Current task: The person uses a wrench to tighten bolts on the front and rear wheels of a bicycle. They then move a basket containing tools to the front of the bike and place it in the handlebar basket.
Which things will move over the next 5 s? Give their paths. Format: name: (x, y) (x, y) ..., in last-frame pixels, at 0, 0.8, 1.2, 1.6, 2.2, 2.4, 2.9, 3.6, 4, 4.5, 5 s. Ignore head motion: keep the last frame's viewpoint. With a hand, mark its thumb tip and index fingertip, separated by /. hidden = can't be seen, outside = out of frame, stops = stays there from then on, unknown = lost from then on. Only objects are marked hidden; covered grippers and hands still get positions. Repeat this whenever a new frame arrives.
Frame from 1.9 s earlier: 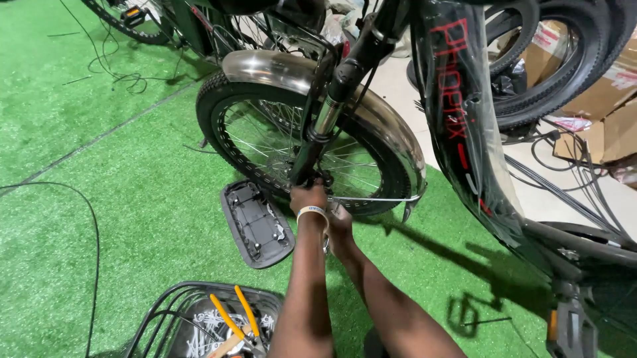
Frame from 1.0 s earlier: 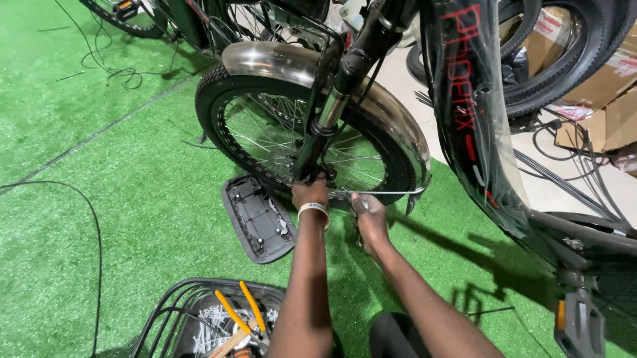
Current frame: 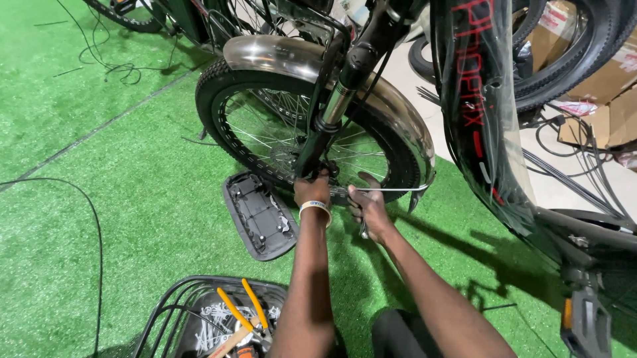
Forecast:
metal hex wrench set on a ring: (362, 217) (357, 220) (355, 218) (355, 216) (357, 218) (355, 218) (354, 220) (357, 217) (369, 204) (370, 208) (365, 199)
right hand: (351, 185)/(360, 174) (351, 186)/(358, 191) (353, 184)/(361, 188) (351, 188)/(358, 186) (351, 188)/(358, 181) (353, 188)/(358, 183) (353, 190)/(360, 191) (353, 189)/(368, 186) (365, 208)/(366, 200) (364, 221)/(366, 206) (354, 200)/(365, 216)

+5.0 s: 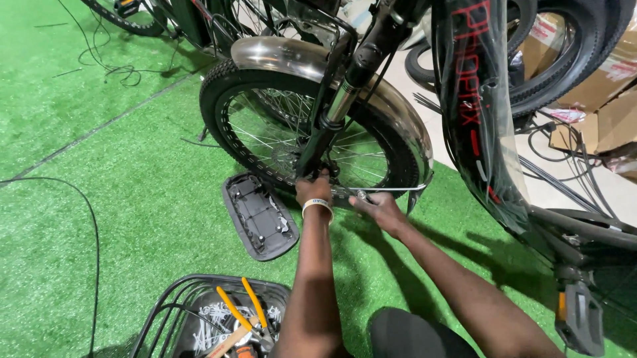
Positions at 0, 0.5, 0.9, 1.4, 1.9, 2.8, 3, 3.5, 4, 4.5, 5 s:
right hand: (353, 200)/(364, 215) (351, 196)/(358, 195) (359, 200)/(366, 193) (361, 204)/(368, 192) (361, 203)/(367, 191) (359, 199)/(358, 206) (357, 195)/(358, 206) (363, 201)/(362, 205) (362, 201)/(363, 194) (363, 191)/(364, 203) (365, 184)/(353, 203)

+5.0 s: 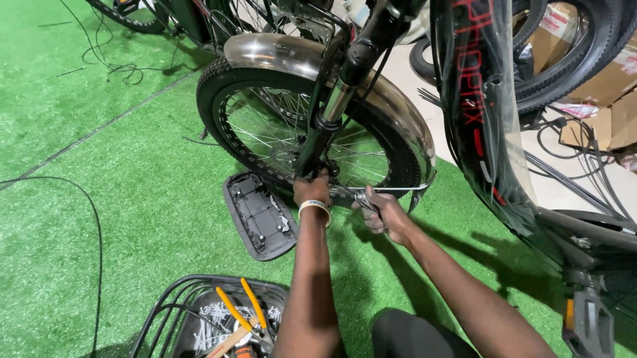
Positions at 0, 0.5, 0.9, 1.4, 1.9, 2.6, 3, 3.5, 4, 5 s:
right hand: (369, 185)/(357, 205) (366, 200)/(367, 193) (362, 204)/(363, 194) (365, 198)/(359, 197) (368, 182)/(354, 205) (357, 205)/(358, 204) (358, 201)/(359, 202) (355, 205)/(361, 201) (353, 202)/(354, 215) (353, 199)/(356, 193)

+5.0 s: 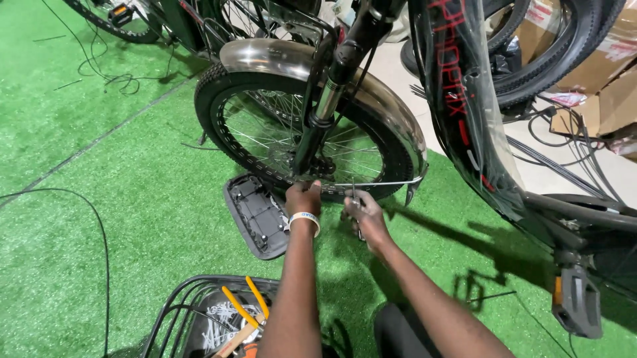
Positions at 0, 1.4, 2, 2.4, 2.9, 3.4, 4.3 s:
metal hex wrench set on a ring: (356, 213) (343, 204) (347, 211) (350, 212) (360, 224) (359, 236) (328, 236)
left hand: (320, 183)/(312, 186) (320, 182)/(320, 188) (329, 175)/(323, 186) (334, 174)/(326, 193) (328, 177)/(329, 187) (308, 194)/(309, 198) (300, 209)/(291, 210)
right hand: (346, 198)/(348, 193) (345, 188)/(350, 192) (349, 183)/(346, 194) (352, 182)/(352, 194) (360, 190)/(359, 213) (358, 207)/(350, 225) (312, 232)/(322, 222)

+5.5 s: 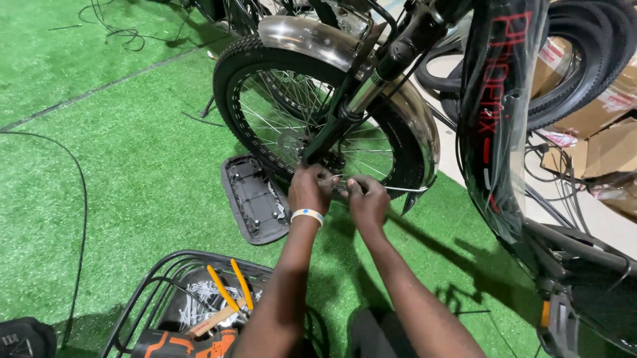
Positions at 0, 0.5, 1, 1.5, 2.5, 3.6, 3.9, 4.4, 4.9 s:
left hand: (334, 180)/(329, 181) (330, 181)/(322, 184) (328, 182)/(323, 181) (333, 180)/(333, 180) (333, 185)/(328, 182) (330, 194)/(328, 192) stops
right hand: (352, 184)/(350, 180) (340, 175)/(340, 174) (347, 178)/(349, 178) (351, 183)/(355, 181) (336, 188)/(344, 181) (347, 190)/(350, 189) (346, 201)/(345, 200) (353, 194)/(350, 188) (350, 193)/(351, 189)

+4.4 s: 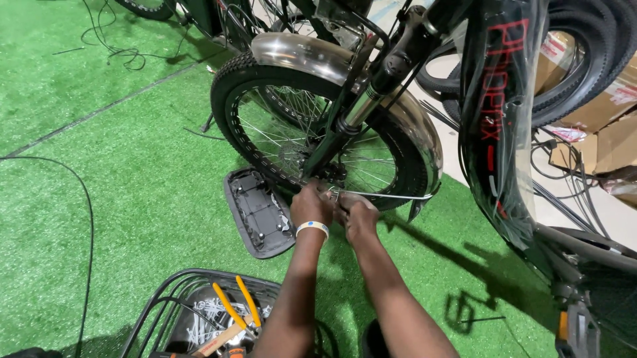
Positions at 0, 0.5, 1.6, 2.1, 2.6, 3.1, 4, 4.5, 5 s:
left hand: (329, 194)/(325, 196) (327, 197)/(323, 196) (341, 204)/(338, 203) (333, 193)/(330, 190) (332, 198)/(334, 199) (334, 201)/(330, 196) (332, 197)/(332, 190) (332, 195)/(328, 188) (328, 203)/(335, 197)
right hand: (348, 198)/(345, 192) (344, 198)/(346, 193) (354, 215)/(350, 211) (346, 224)/(344, 221) (350, 223)/(348, 220) (353, 229)/(350, 225) (342, 219)/(341, 211) (331, 213)/(329, 219) (332, 192)/(331, 193)

